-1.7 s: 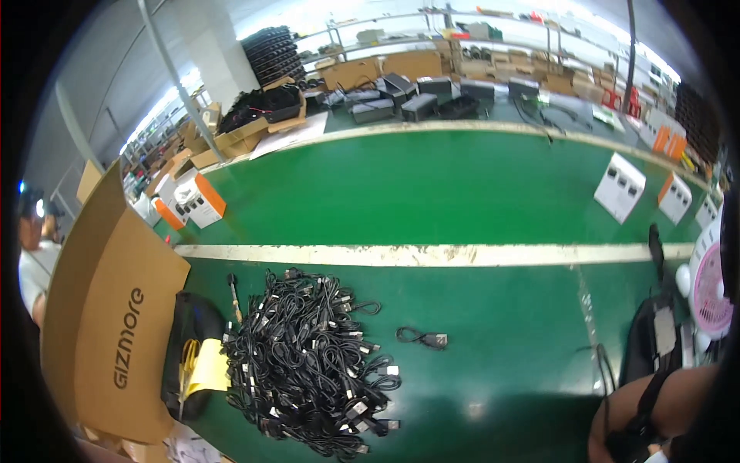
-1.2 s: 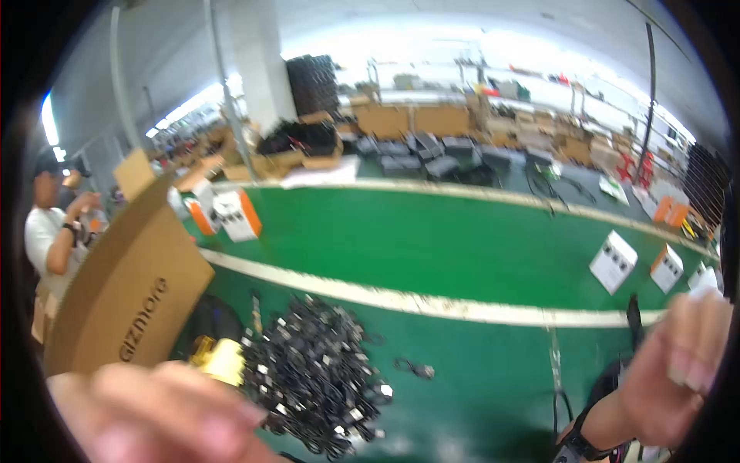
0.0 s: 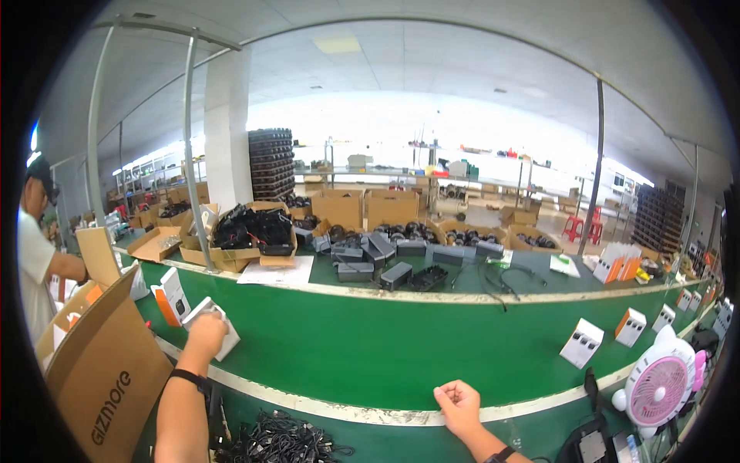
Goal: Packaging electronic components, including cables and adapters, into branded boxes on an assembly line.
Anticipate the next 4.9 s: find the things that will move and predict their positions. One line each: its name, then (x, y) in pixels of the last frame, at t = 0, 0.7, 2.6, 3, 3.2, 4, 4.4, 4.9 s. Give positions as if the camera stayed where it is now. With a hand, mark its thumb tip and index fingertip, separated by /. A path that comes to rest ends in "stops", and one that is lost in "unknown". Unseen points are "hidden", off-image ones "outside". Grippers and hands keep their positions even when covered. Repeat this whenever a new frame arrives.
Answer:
white and orange product box: (215, 328) outside outside (411, 458) (407, 459) (384, 449) (378, 456) (376, 454)
coiled black USB cable: hidden hidden (420, 435) (409, 442) (413, 442) (390, 437) hidden hidden
left hand: (220, 335)/(225, 335) outside (392, 462)/(393, 455) outside/(388, 460) outside/(412, 461) (381, 446)/(381, 433) (374, 457)/(383, 437) outside/(380, 454)
right hand: (436, 390)/(439, 394) (445, 462)/(435, 435) (411, 462)/(430, 449) outside/(418, 452) (417, 458)/(415, 448) (386, 457)/(397, 443) (401, 446)/(409, 426) (394, 451)/(378, 437)

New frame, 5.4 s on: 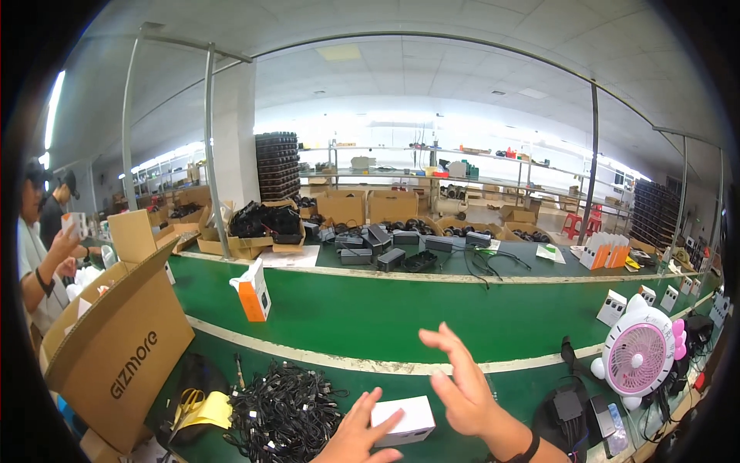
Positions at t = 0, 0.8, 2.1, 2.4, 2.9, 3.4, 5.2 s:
white and orange product box: (404, 421) (374, 437) (546, 313) stops
white and orange product box: (253, 293) (253, 293) (292, 298) (323, 303) (376, 382) (376, 390) (373, 394)
coiled black USB cable: hidden hidden hidden hidden hidden (322, 382) (363, 389)
left hand: (395, 452)/(395, 409) (348, 402)/(332, 387) (420, 461)/(417, 448) (413, 452)/(405, 444) (418, 447)/(439, 422) (337, 380)/(319, 374) (337, 377)/(339, 376)
right hand: (427, 377)/(429, 339) (380, 442)/(357, 399) (275, 302)/(315, 279) (331, 302)/(339, 282) (402, 366)/(419, 344) (359, 398)/(367, 386) (372, 395)/(379, 388)

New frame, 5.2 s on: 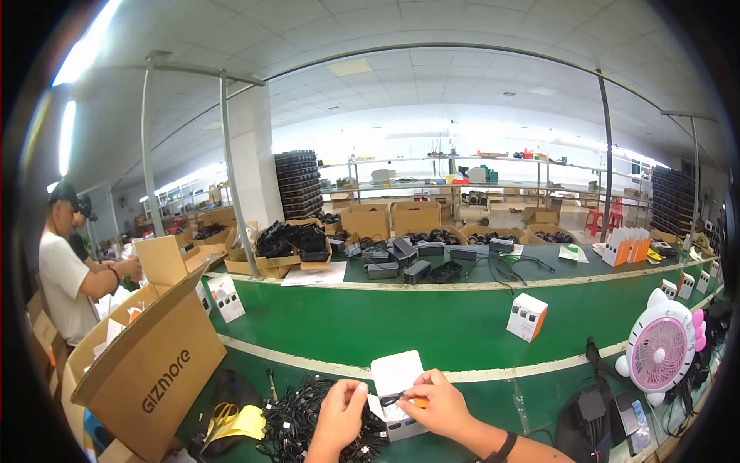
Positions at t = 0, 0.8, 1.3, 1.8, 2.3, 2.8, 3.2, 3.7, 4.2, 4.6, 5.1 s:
white and orange product box: (401, 405) (409, 407) (403, 410) (414, 414) (422, 411) (409, 411) (395, 413) (440, 331) (471, 317) stops
white and orange product box: (227, 297) (227, 297) (227, 297) (227, 297) (227, 297) (227, 297) (227, 297) (227, 297) (227, 297) (227, 297) (303, 279)
left hand: (366, 391)/(368, 390) (403, 400)/(393, 394) (396, 399)/(384, 383) (393, 397)/(398, 389) (403, 413)/(402, 405) (400, 434)/(399, 414) (384, 445)/(379, 431) (393, 444)/(393, 436) (363, 412)/(371, 402) (264, 327)/(265, 315) (269, 323)/(269, 318)
right hand: (400, 406)/(407, 399) (413, 394)/(420, 389) (409, 402)/(421, 370) (414, 391)/(414, 383) (439, 397)/(419, 377) (425, 426)/(419, 407) (419, 419)/(407, 379) (447, 338)/(442, 314) (412, 389)/(414, 386) stops

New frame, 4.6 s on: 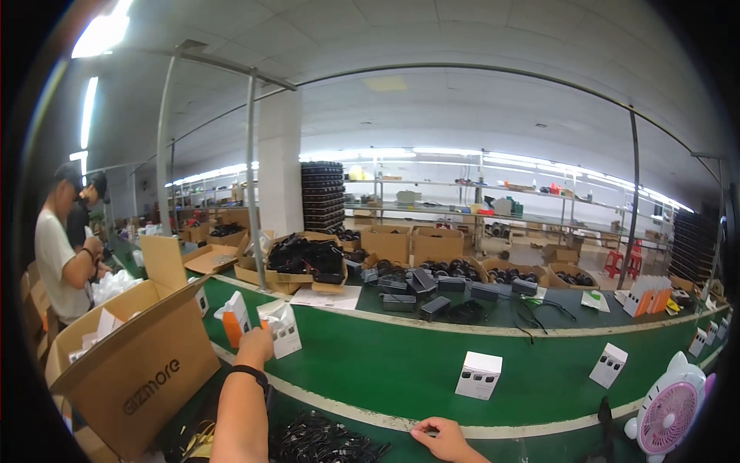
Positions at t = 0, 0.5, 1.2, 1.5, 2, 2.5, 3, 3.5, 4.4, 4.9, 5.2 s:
white and orange product box: (281, 330) (285, 331) (407, 440) (425, 454) (422, 447) (424, 446) (420, 445) (418, 447) (417, 456) (426, 454) (458, 378)
coiled black USB cable: hidden hidden hidden (405, 452) (421, 428) (421, 426) (427, 436) hidden hidden hidden hidden
left hand: (265, 345)/(269, 332) (272, 341)/(272, 335) (381, 456)/(383, 443) (401, 462)/(404, 443) (422, 430)/(421, 423) (423, 425)/(414, 415) (424, 438)/(419, 433) (404, 432)/(406, 421) outside/(420, 449) outside outside
right hand: (412, 434)/(415, 428) (410, 432)/(411, 430) (417, 437)/(448, 412) (436, 444)/(459, 434) (432, 454)/(428, 448) (412, 454)/(419, 447) (426, 444)/(448, 425) (424, 455)/(436, 447) (441, 452)/(437, 433) outside/(403, 425) (439, 383)/(452, 354)

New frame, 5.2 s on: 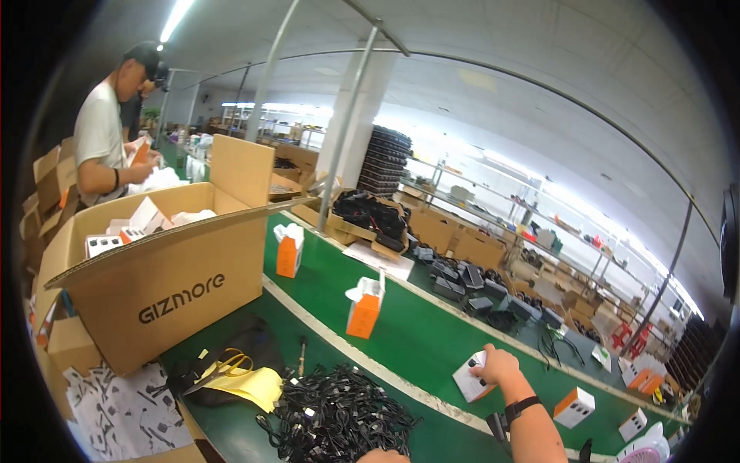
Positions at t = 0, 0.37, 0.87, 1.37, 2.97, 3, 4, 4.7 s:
white and orange product box: (475, 377) (618, 406) stops
white and orange product box: (365, 308) (365, 308) (402, 335) (467, 445) (470, 442) (470, 441) (479, 453) (462, 445)
coiled black USB cable: hidden hidden hidden outside (433, 429) (433, 429) hidden hidden
left hand: outside outside outside outside (414, 417)/(416, 408) (404, 408)/(404, 397) (442, 448)/(455, 440) (421, 459)/(441, 448)
right hand: (469, 375)/(487, 353) (395, 326)/(433, 304) (413, 342)/(430, 325) (450, 447)/(457, 425) (442, 443)/(450, 429) (442, 443)/(450, 429) (475, 439)/(468, 426) (437, 461)/(450, 447)

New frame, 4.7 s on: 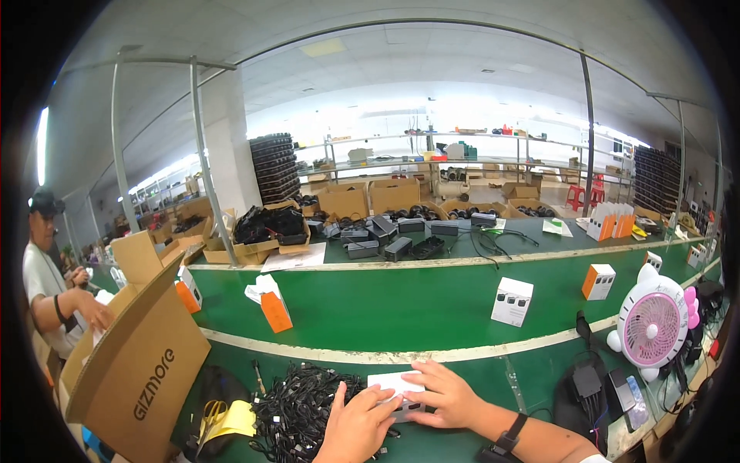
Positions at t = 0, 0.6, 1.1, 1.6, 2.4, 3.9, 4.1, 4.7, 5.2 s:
white and orange product box: (397, 395) (393, 399) (397, 391) (402, 389) (442, 303) (479, 300) stops
white and orange product box: (273, 304) (273, 304) (273, 304) (273, 304) (273, 304) (406, 383) (402, 383) (403, 386) (421, 384)
left hand: (392, 419)/(400, 402) (397, 404)/(395, 390) (397, 402)/(397, 388) (402, 399)/(406, 378) (403, 419)/(404, 406) (401, 380)/(410, 372) (392, 381)/(401, 374) (380, 379)/(374, 364) (412, 391)/(415, 375)
right hand: (409, 414)/(410, 396) (408, 413)/(410, 380) (404, 406)/(408, 387) (404, 408)/(410, 389) (442, 311)/(456, 283) (424, 372)/(443, 346) (412, 390)/(418, 370) (412, 387)/(409, 369) (436, 369)/(427, 357)

